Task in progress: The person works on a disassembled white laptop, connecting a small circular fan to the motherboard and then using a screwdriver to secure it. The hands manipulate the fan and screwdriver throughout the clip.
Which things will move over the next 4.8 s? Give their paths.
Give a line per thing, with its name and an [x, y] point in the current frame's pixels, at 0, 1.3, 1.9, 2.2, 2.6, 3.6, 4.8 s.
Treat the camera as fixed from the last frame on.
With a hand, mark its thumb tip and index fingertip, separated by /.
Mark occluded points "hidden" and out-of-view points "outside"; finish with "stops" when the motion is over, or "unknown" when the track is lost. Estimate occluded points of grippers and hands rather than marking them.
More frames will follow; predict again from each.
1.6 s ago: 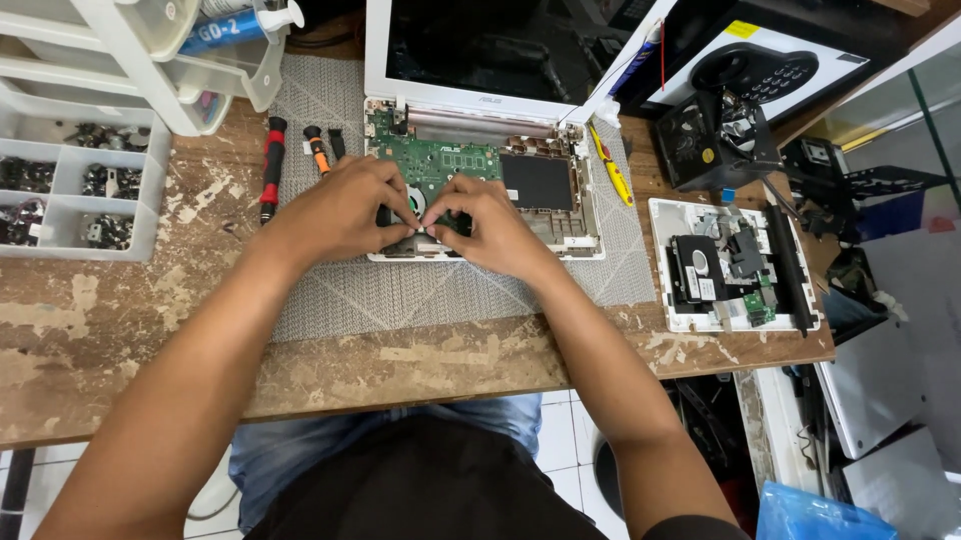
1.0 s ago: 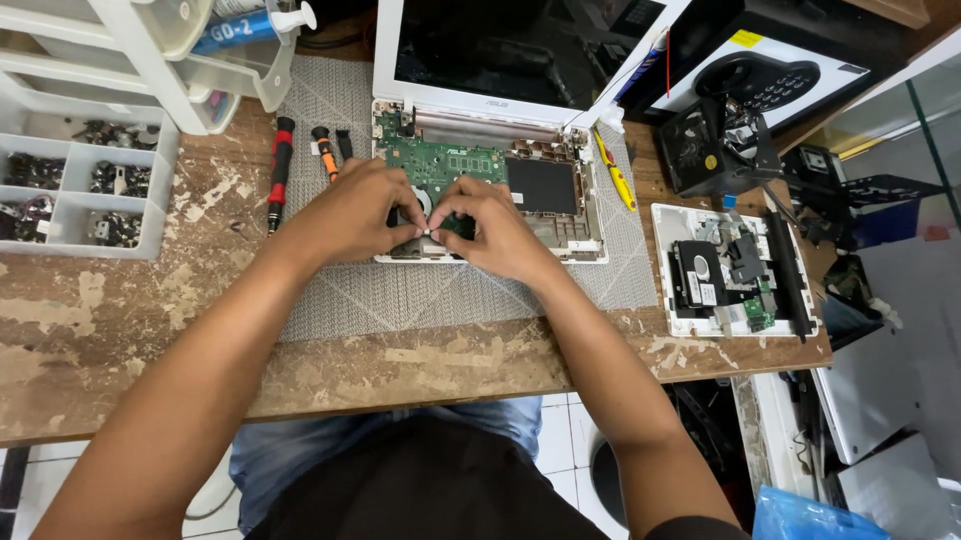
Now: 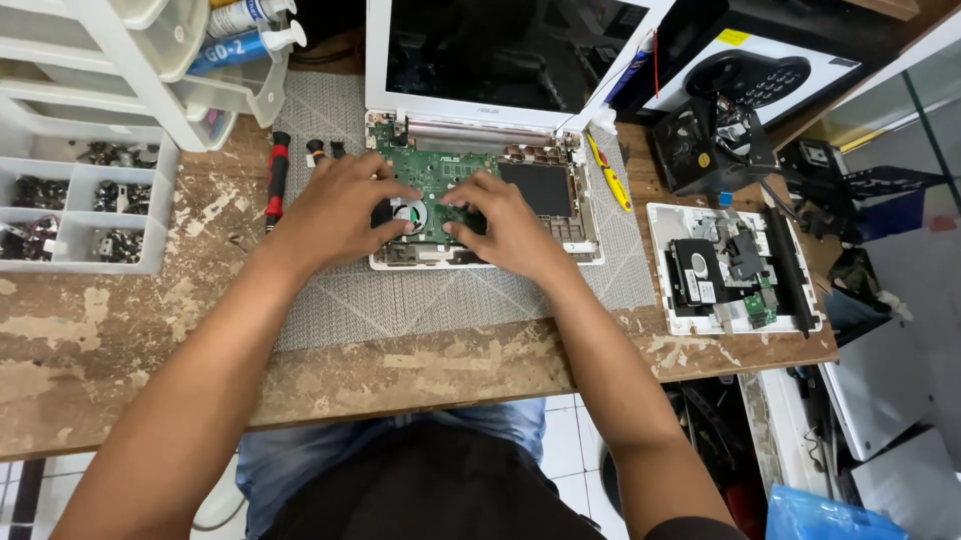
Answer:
orange and black precision screwdriver: [318, 158] [318, 158] [318, 158] [318, 158] [337, 206] [362, 172] [500, 179]
left hand: [406, 227]/[414, 204] [401, 234]/[410, 209] [395, 224]/[410, 208] [395, 225]/[410, 208] [347, 162]/[352, 147] [374, 184]/[376, 165] [450, 230]/[462, 197]
right hand: [449, 226]/[439, 203] [447, 223]/[438, 201] [448, 227]/[438, 202] [448, 226]/[439, 203] [451, 229]/[440, 206] [448, 222]/[440, 204] [477, 197]/[497, 173]

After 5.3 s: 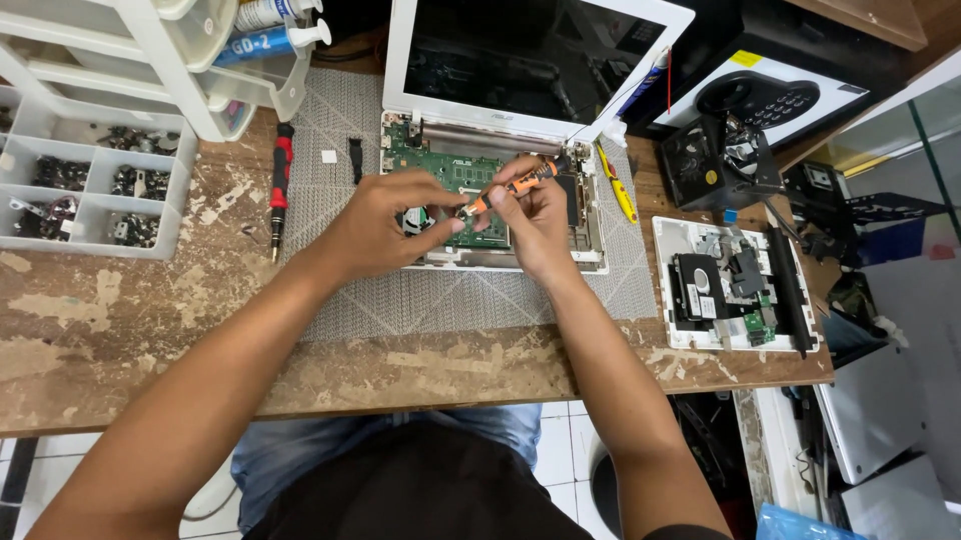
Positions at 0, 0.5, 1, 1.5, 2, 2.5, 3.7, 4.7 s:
orange and black precision screwdriver: [509, 191] [504, 191] [500, 193] [510, 184] [508, 184] [506, 179] [468, 159] [443, 170]
left hand: [456, 224]/[469, 206] [447, 213]/[459, 214] [442, 212]/[453, 209] [430, 193]/[436, 189] [433, 195]/[445, 191] [437, 205]/[438, 189] [413, 225]/[410, 202] [414, 225]/[410, 204]
right hand: [495, 190]/[496, 181] [484, 192]/[489, 186] [477, 193]/[484, 190] [491, 180]/[497, 179] [492, 185]/[499, 178] [492, 190]/[497, 177] [457, 167]/[501, 124] [441, 186]/[456, 142]

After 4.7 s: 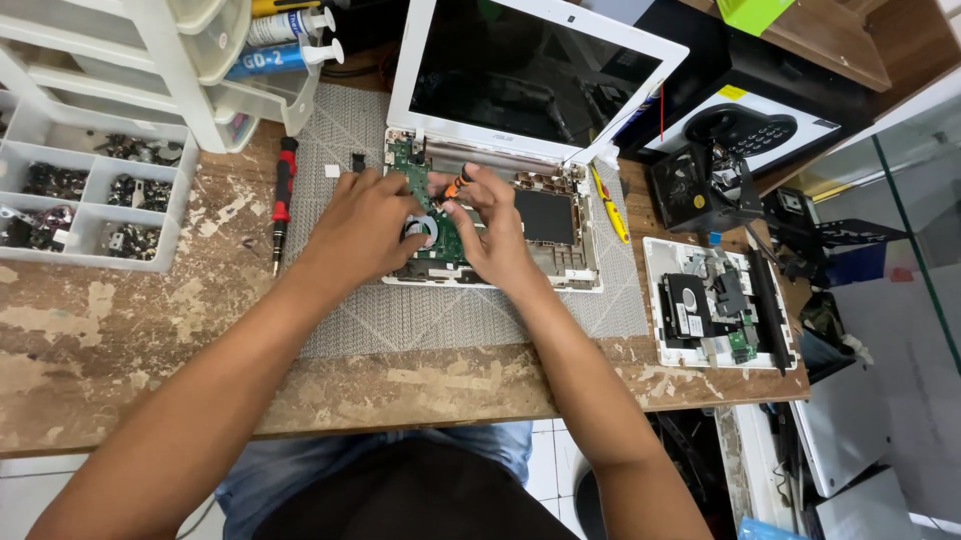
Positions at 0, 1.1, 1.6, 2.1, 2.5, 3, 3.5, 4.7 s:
right hand: [447, 205]/[466, 163] [448, 207]/[477, 167] [444, 202]/[474, 160] [444, 199]/[458, 142] [441, 197]/[473, 147] [438, 200]/[466, 160] [441, 201]/[476, 169] [437, 203]/[464, 171]

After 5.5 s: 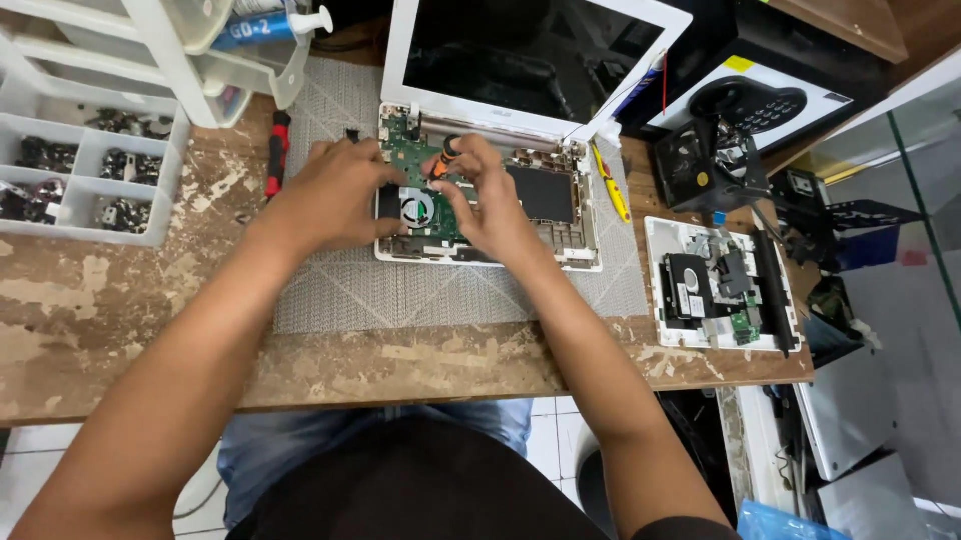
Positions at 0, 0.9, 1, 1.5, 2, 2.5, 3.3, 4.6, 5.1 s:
left hand: [397, 233]/[396, 192] [389, 234]/[387, 191] [391, 235]/[386, 189] [389, 218]/[380, 196] [371, 221]/[388, 207] [366, 221]/[398, 206] [379, 185]/[412, 168] [386, 190]/[392, 175] [374, 209]/[379, 191]
right hand: [435, 181]/[452, 140] [446, 179]/[470, 131] [446, 180]/[469, 134] [444, 180]/[467, 134] [444, 181]/[469, 133] [447, 179]/[471, 134] [445, 181]/[471, 131] [435, 180]/[463, 140] [441, 183]/[457, 142]

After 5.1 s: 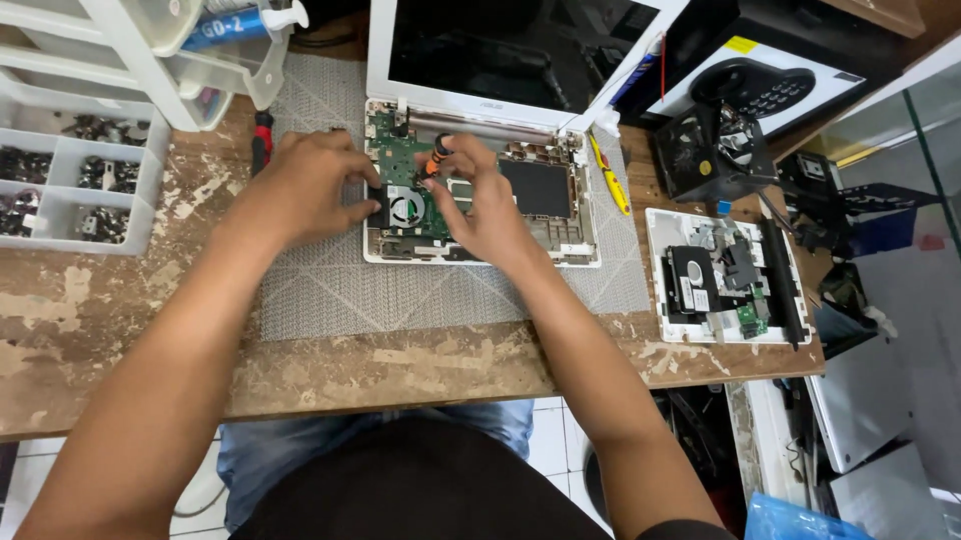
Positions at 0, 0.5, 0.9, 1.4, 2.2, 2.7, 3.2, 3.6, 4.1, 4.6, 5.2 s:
orange and black precision screwdriver: [432, 164] [433, 162] [434, 155] [435, 157] [429, 166] [443, 160] [446, 154] [455, 151] [464, 149] stops
left hand: [363, 210]/[368, 191] [366, 205]/[374, 193] [355, 191]/[375, 182] [362, 191]/[382, 187] [380, 190]/[398, 185] [407, 218]/[406, 185] [410, 210]/[406, 188] [414, 202]/[408, 185] [407, 192]/[407, 182] [410, 189]/[408, 183] [408, 175]/[402, 176]
right hand: [431, 181]/[445, 138] [431, 181]/[447, 138] [430, 176]/[450, 130] [429, 174]/[453, 129] [416, 181]/[442, 148] [426, 180]/[477, 117] [434, 170]/[486, 111] [442, 165]/[500, 108] [449, 164]/[524, 101] [450, 163]/[521, 100] [452, 164]/[512, 107]

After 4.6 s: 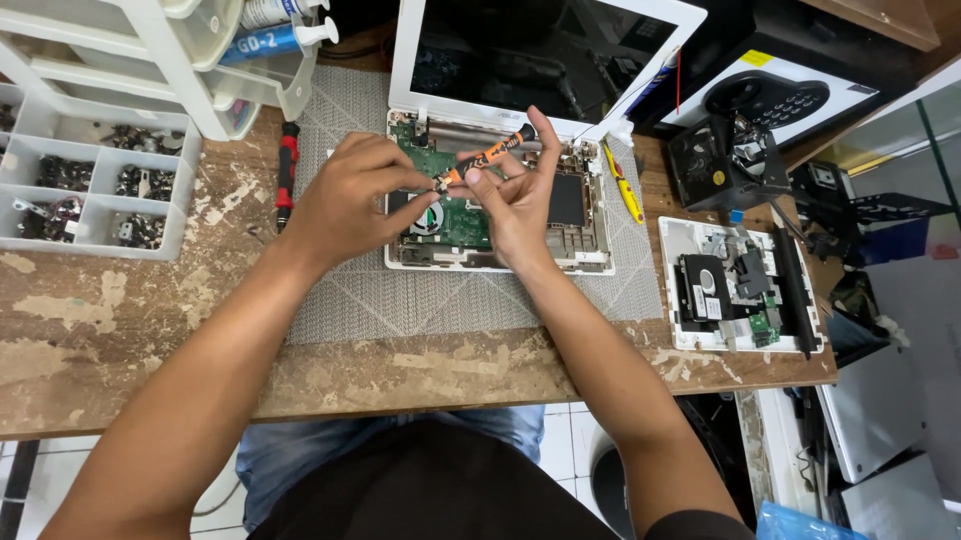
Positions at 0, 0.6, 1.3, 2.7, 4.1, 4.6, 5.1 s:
orange and black precision screwdriver: [482, 159] [483, 163] [496, 157] [496, 158] [451, 189] [437, 199] [430, 206]
left hand: [432, 197]/[430, 191] [431, 183]/[425, 185] [428, 182]/[422, 184] [425, 184]/[423, 183] [400, 205]/[395, 199] [407, 223]/[393, 211] [402, 224]/[391, 213]
right hand: [471, 172]/[541, 112] [472, 173]/[531, 117] [493, 164]/[549, 115] [490, 165]/[542, 115] [443, 208]/[487, 146] [431, 216]/[458, 166] [431, 221]/[447, 179]

